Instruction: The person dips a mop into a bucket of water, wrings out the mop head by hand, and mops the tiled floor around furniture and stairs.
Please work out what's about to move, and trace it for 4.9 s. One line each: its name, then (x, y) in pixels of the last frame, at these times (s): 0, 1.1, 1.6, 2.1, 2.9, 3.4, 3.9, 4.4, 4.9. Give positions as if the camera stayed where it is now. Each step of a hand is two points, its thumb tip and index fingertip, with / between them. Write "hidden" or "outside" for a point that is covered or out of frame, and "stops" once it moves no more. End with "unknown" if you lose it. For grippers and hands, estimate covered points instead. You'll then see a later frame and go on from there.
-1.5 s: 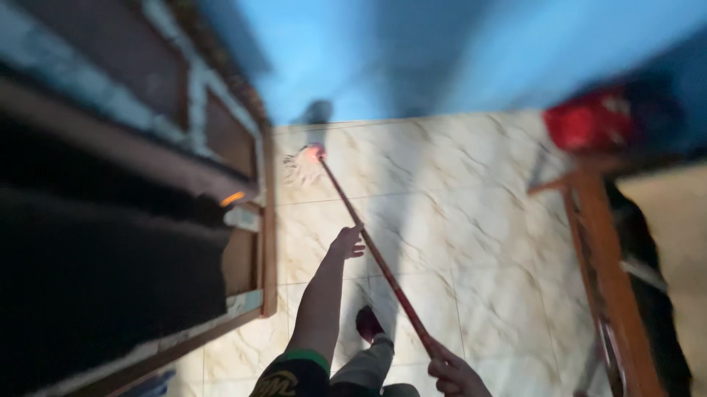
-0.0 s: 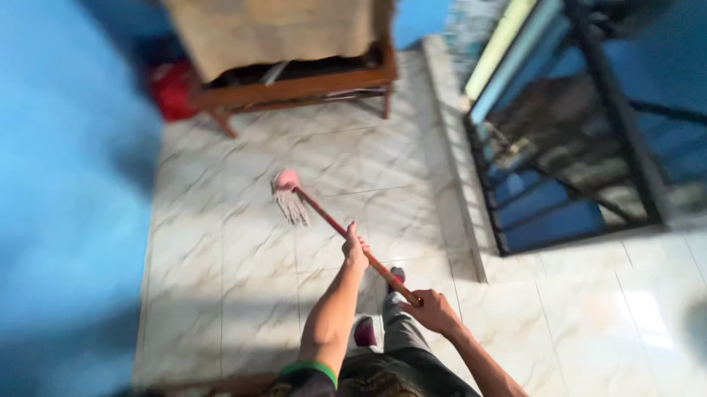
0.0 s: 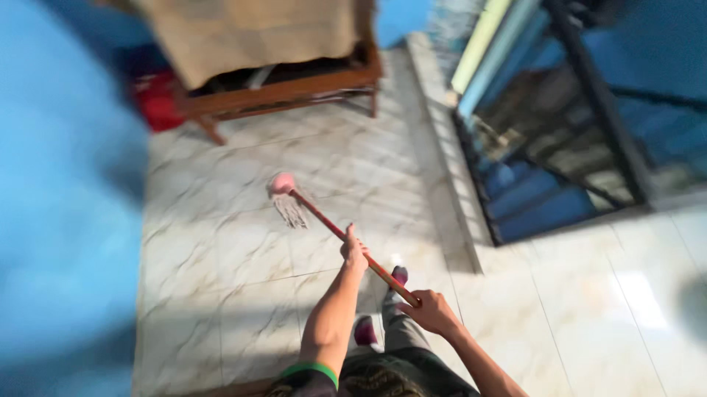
string mop with pink cap and red handle: (283, 184) (575, 276) outside outside outside outside outside outside outside
left hand: (348, 215)/(352, 235) (614, 321)/(626, 314) outside outside outside outside outside outside outside
right hand: (400, 302)/(411, 298) outside outside outside outside outside outside outside outside

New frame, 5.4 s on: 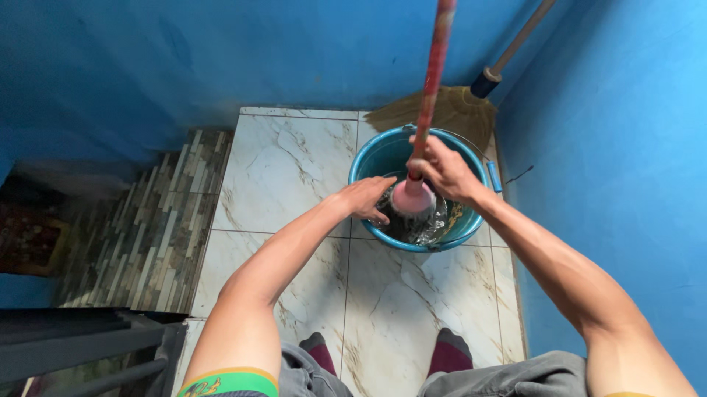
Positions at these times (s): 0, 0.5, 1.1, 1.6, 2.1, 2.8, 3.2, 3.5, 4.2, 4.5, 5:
string mop with pink cap and red handle: (412, 200) (417, 139) (420, 131) (419, 137) (413, 135) (413, 136) (429, 140) (430, 149) (432, 149) (421, 148) (418, 147)
left hand: (386, 223)/(395, 176) (435, 185)/(411, 122) (439, 160)/(418, 119) (438, 166)/(417, 129) (435, 162)/(413, 127) (436, 161)/(424, 135) (428, 178)/(420, 138) (436, 196)/(449, 166) (447, 177)/(431, 155) (437, 168)/(420, 156) (438, 166)/(424, 158)
right hand: (414, 163)/(412, 141) (427, 64)/(434, 23) (431, 56)/(437, 17) (420, 68)/(429, 29) (422, 72)/(425, 37) (435, 189)/(411, 164) (419, 200)/(413, 171) (422, 209)/(412, 182) (410, 192)/(418, 184) (408, 190)/(420, 188) (409, 191)/(418, 180)

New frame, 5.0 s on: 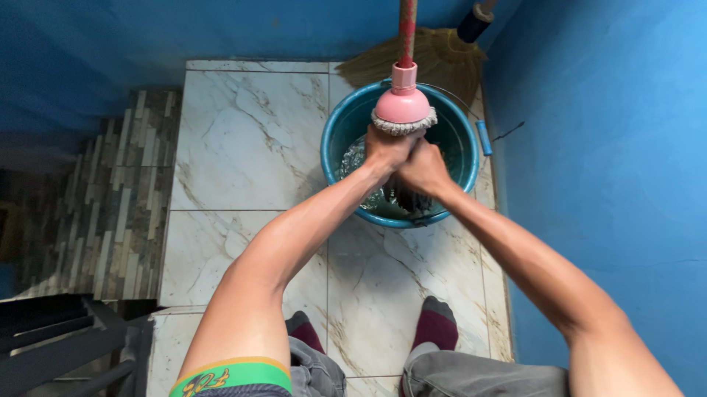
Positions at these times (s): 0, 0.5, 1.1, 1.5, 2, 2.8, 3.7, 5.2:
string mop with pink cap and red handle: (402, 106) (399, 110) (379, 92) (387, 94) (383, 89) (386, 97) (359, 59) (348, 54)
left hand: (425, 130)/(408, 119) (417, 148)/(416, 127) (399, 127)/(399, 116) (414, 111)/(401, 106) (403, 104)/(384, 105) (407, 159)/(401, 127) (391, 131)/(398, 126) (389, 107)/(358, 99)
right hand: (392, 158)/(402, 144) (395, 128)/(373, 139) (408, 185)/(382, 172) (390, 181)/(394, 156) (390, 162)/(402, 133) (395, 176)/(402, 145) (423, 103)/(393, 130) (391, 161)/(400, 133)

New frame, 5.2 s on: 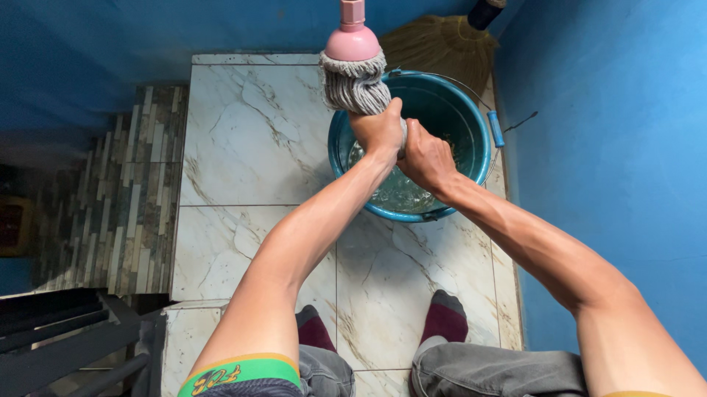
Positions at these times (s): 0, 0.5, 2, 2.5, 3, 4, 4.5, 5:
string mop with pink cap and red handle: (352, 45) (353, 56) (358, 42) (359, 43) (364, 62) (361, 55) (405, 63) (442, 55)
left hand: (396, 99)/(364, 92) (392, 102)/(393, 107) (393, 92)/(370, 90) (395, 95)/(374, 93) (400, 111)/(401, 115) (397, 108)/(370, 102) (432, 144)/(406, 109) (412, 144)/(390, 109)
right hand: (398, 154)/(407, 125) (415, 121)/(399, 131) (400, 153)/(410, 124) (404, 154)/(413, 127) (427, 143)/(401, 132) (390, 165)/(399, 115) (402, 132)/(394, 90) (426, 121)/(424, 88)

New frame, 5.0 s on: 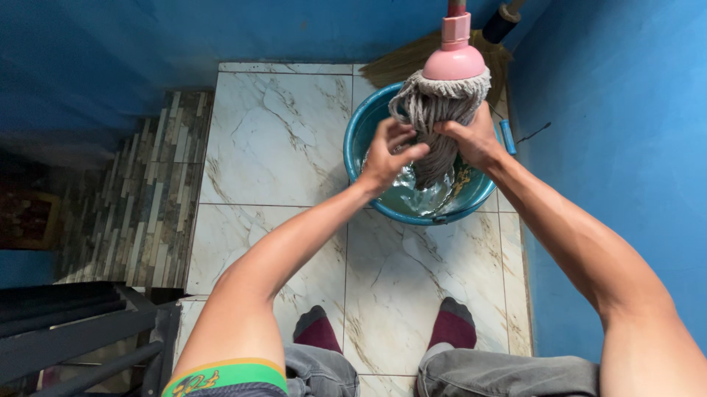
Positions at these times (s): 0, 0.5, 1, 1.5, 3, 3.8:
string mop with pink cap and red handle: (454, 64) (445, 64) (445, 67) (447, 77) (441, 74) (440, 72)
left hand: (424, 148)/(403, 116) (459, 117)/(456, 87) (460, 123)/(456, 93) (454, 133)/(469, 109) (439, 116)/(436, 118) (457, 127)/(452, 99)
right hand: (438, 127)/(437, 95) (429, 132)/(428, 110) (445, 156)/(438, 88) (463, 99)/(454, 101) (418, 111)/(433, 82) (421, 110)/(434, 74)

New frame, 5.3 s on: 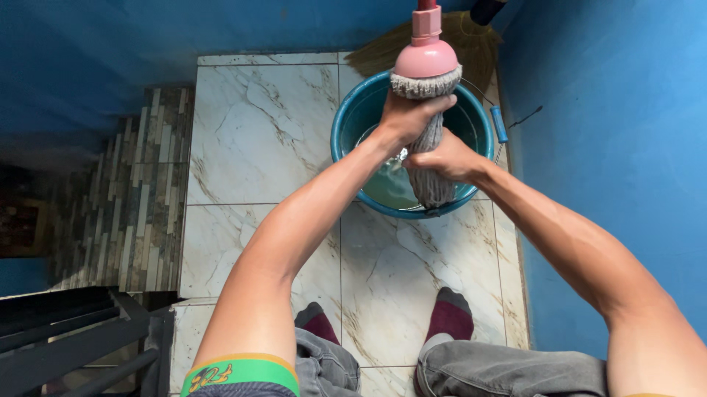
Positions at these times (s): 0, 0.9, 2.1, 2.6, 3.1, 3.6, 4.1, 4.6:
string mop with pink cap and red handle: (425, 61) (406, 54) (412, 66) (398, 56) (400, 52) (393, 53) (358, 32) (358, 35)
left hand: (451, 101)/(440, 85) (429, 84)/(413, 86) (429, 110)/(434, 106) (422, 91)/(418, 82) (385, 116)/(417, 86) (432, 137)/(436, 108) (406, 95)/(413, 89) (410, 85)/(401, 87)
right hand: (408, 162)/(400, 141) (408, 136)/(432, 105) (458, 90)/(422, 131) (427, 159)/(404, 145) (422, 171)/(410, 144) (431, 154)/(411, 145) (453, 145)/(407, 153) (411, 157)/(418, 148)

